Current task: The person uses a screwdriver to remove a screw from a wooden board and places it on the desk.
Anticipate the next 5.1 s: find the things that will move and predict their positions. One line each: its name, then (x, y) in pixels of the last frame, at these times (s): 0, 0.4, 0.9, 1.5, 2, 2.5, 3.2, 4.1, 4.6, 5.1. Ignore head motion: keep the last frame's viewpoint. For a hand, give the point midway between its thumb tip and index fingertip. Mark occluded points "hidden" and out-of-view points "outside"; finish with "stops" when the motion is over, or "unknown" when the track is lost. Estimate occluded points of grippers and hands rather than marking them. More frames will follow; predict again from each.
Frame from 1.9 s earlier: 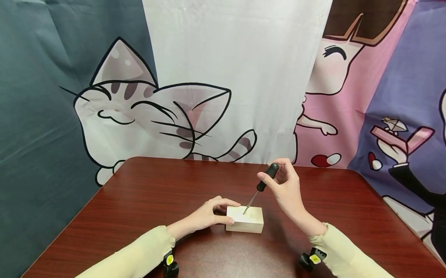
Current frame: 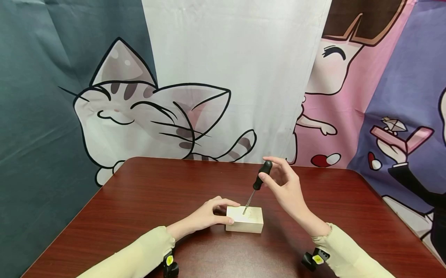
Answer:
black-handled screwdriver: (258, 184) (260, 181) (265, 184) (263, 186) (264, 185) (263, 185) (260, 184) (257, 183) (261, 181) (268, 176)
right hand: (262, 168) (267, 167) (274, 169) (273, 171) (272, 170) (269, 169) (264, 168) (261, 168) (267, 166) (283, 168)

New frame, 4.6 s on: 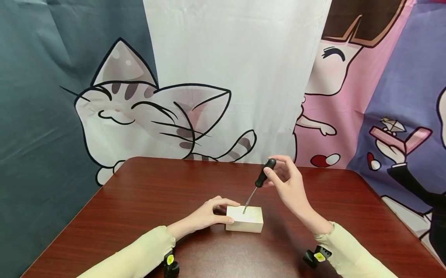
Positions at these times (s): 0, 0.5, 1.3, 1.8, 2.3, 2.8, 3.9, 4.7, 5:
black-handled screwdriver: (261, 181) (268, 175) (291, 190) (295, 204) (293, 211) (293, 216) stops
left hand: (236, 214) (236, 214) (236, 214) (236, 214) (236, 214) (237, 215) (245, 211) stops
right hand: (267, 166) (283, 168) (305, 194) (307, 210) (303, 217) (301, 226) stops

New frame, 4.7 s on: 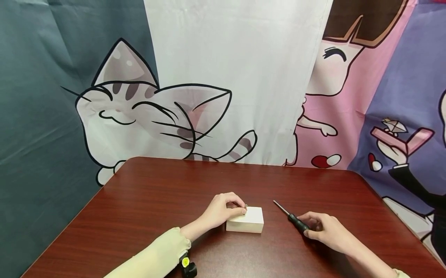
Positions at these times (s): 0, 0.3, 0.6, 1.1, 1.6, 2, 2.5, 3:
small metal screw: (245, 207) (245, 206) (243, 205) (220, 199) (205, 201) (192, 205) (188, 209) (187, 210)
left hand: (246, 212) (245, 211) (244, 209) (221, 203) (204, 205) (191, 208) (186, 212) (185, 213)

